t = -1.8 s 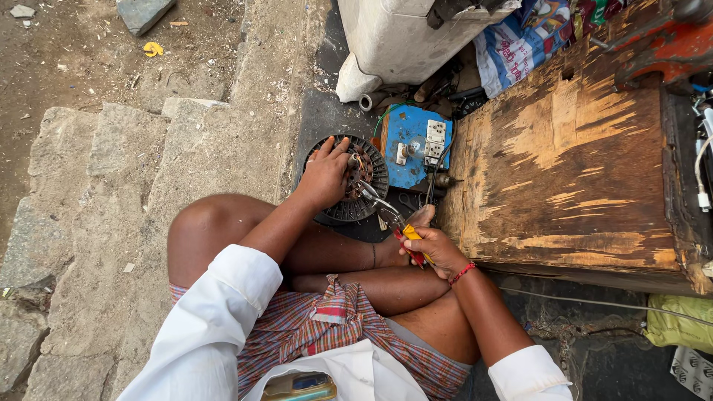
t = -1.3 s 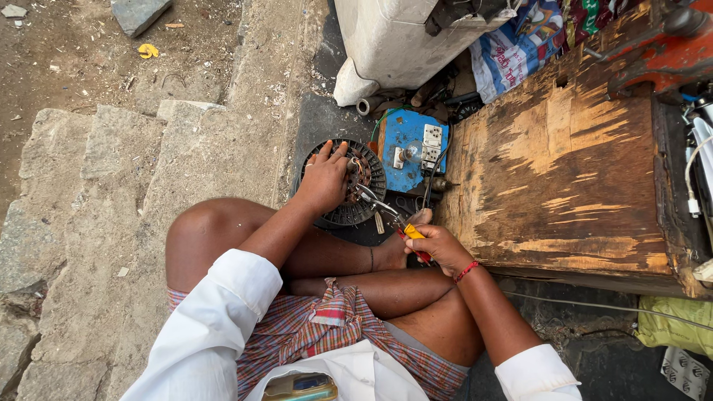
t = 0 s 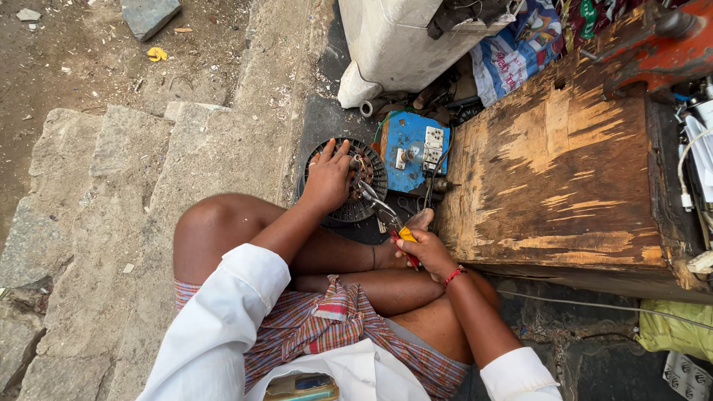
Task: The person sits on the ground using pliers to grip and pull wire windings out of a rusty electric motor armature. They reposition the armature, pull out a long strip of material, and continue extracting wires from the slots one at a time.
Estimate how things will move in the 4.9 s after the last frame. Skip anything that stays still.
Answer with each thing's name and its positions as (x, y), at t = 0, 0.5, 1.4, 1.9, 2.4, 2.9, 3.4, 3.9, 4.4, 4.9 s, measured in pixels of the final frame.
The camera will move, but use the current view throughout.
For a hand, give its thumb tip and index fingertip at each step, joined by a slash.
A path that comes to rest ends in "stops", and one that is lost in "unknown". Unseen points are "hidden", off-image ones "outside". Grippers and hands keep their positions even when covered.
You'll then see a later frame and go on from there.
metal snips with yellow and red handles: (396, 224) (389, 219) (396, 220) (386, 224) (403, 212) (386, 227) (402, 207) (401, 211) (400, 211) (377, 230)
rusty motor armature with copper windings: (349, 175) (337, 169) (336, 173) (335, 165) (340, 162) (337, 165) stops
left hand: (356, 168)/(356, 151) (345, 159)/(346, 143) (353, 159)/(349, 139) (352, 154)/(352, 135) (354, 148)/(351, 126) (350, 150)/(354, 131) (349, 149)/(343, 128) (353, 157)/(341, 130) (348, 152)/(341, 134) (346, 151)/(347, 128)
right hand: (397, 241)/(393, 240) (383, 240)/(393, 239) (400, 232)/(412, 226) (380, 244)/(390, 248) (415, 223)/(424, 216) (380, 245)/(390, 251) (417, 217)/(426, 215) (408, 225)/(421, 217) (409, 224)/(420, 219) (366, 247)/(385, 260)

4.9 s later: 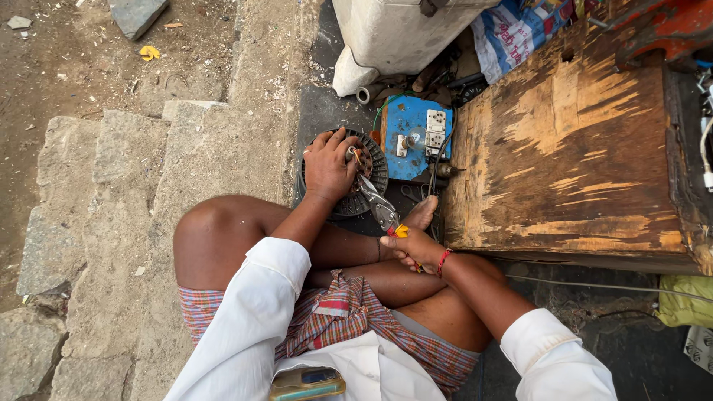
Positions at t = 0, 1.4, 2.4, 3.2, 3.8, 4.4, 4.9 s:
metal snips with yellow and red handles: (391, 222) (416, 189) (416, 187) (414, 189) (388, 224) (395, 222) (413, 188)
right hand: (381, 239)/(400, 250) (435, 188)/(439, 188) (440, 188)/(443, 187) (438, 192)/(442, 190) (383, 248)/(387, 250) (388, 243)/(394, 245) (436, 187)/(440, 187)

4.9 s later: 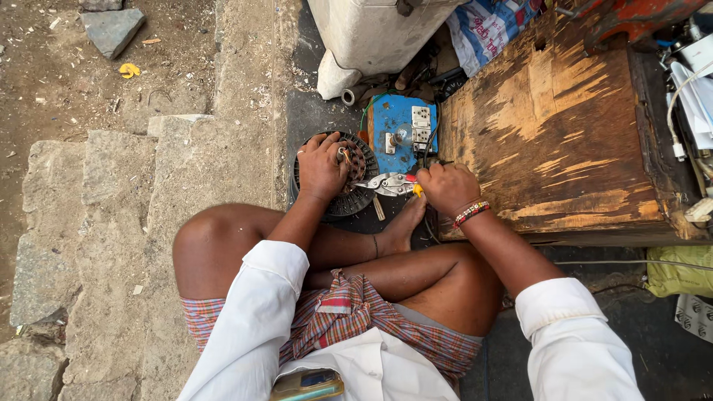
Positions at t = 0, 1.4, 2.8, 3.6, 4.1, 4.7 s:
metal snips with yellow and red handles: (405, 185) (391, 218) (388, 219) (391, 213) (400, 205) (380, 225)
right hand: (428, 183)/(431, 181) (389, 234)/(399, 237) (383, 230)/(389, 232) (380, 223)/(395, 228) (394, 213)/(412, 214) (370, 235)/(385, 248)

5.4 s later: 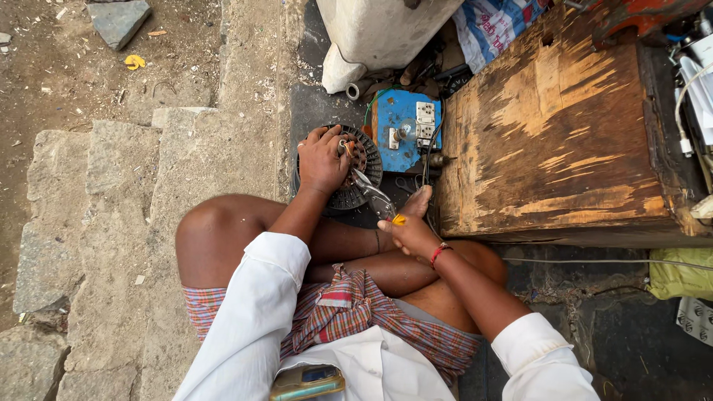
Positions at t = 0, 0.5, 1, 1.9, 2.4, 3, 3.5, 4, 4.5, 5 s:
metal snips with yellow and red handles: (389, 213) (401, 198) (404, 178) (400, 195) (397, 202) (400, 200) (394, 209) (388, 216) (388, 216) (385, 223)
right hand: (376, 221)/(392, 235) (407, 203)/(420, 200) (415, 170)/(426, 172) (404, 213)/(418, 202) (406, 211)/(414, 204) (409, 215)/(412, 197) (391, 223)/(390, 225) (382, 229)/(385, 233) (388, 231)/(399, 225) (389, 240)/(388, 232)

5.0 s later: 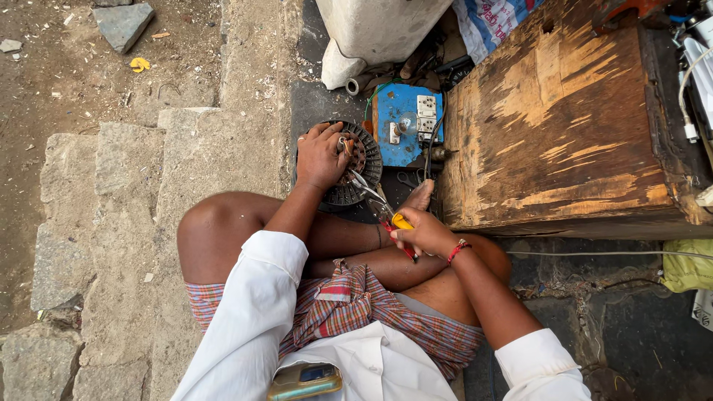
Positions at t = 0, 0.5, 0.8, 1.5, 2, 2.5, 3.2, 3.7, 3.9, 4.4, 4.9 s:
metal snips with yellow and red handles: (389, 216) (380, 216) (385, 214) (377, 220) (396, 208) (406, 186) (381, 218) (402, 187) (403, 189) (398, 193) (395, 205)
right hand: (392, 233)/(392, 225) (381, 235)/(389, 225) (381, 229)/(390, 216) (370, 237)/(376, 241) (404, 217)/(411, 212) (426, 188)/(430, 187) (374, 230)/(385, 242) (422, 189)/(426, 189) (422, 188)/(425, 191) (412, 206)/(418, 196) (401, 220)/(412, 213)

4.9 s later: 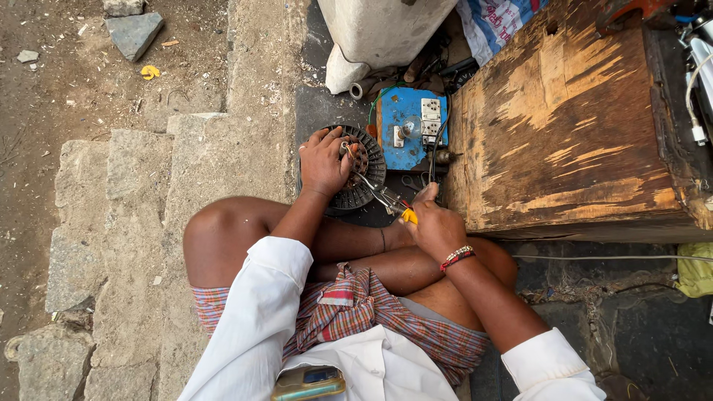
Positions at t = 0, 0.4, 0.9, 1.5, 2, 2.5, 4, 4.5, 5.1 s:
metal snips with yellow and red handles: (399, 207) (435, 215) (389, 230) (389, 226) (374, 225) (373, 220) (358, 240) stops
long screwdriver with a cream handle: hidden hidden hidden hidden hidden hidden (432, 197) (439, 241) (445, 240)
left hand: (358, 141)/(350, 131) (356, 144)/(350, 131) (369, 205)/(371, 188) (362, 202)/(377, 187) (352, 201)/(353, 202) (351, 192)/(355, 193) (345, 205)/(353, 206) (345, 209)/(351, 205) (352, 210)/(358, 210)
right hand: (405, 222)/(417, 215) (437, 232)/(449, 222) (385, 246)/(382, 249) (388, 238)/(399, 221) (378, 241)/(385, 220) (375, 239)/(383, 218) (453, 224)/(451, 213) (480, 266)/(481, 250) (486, 264)/(488, 247)

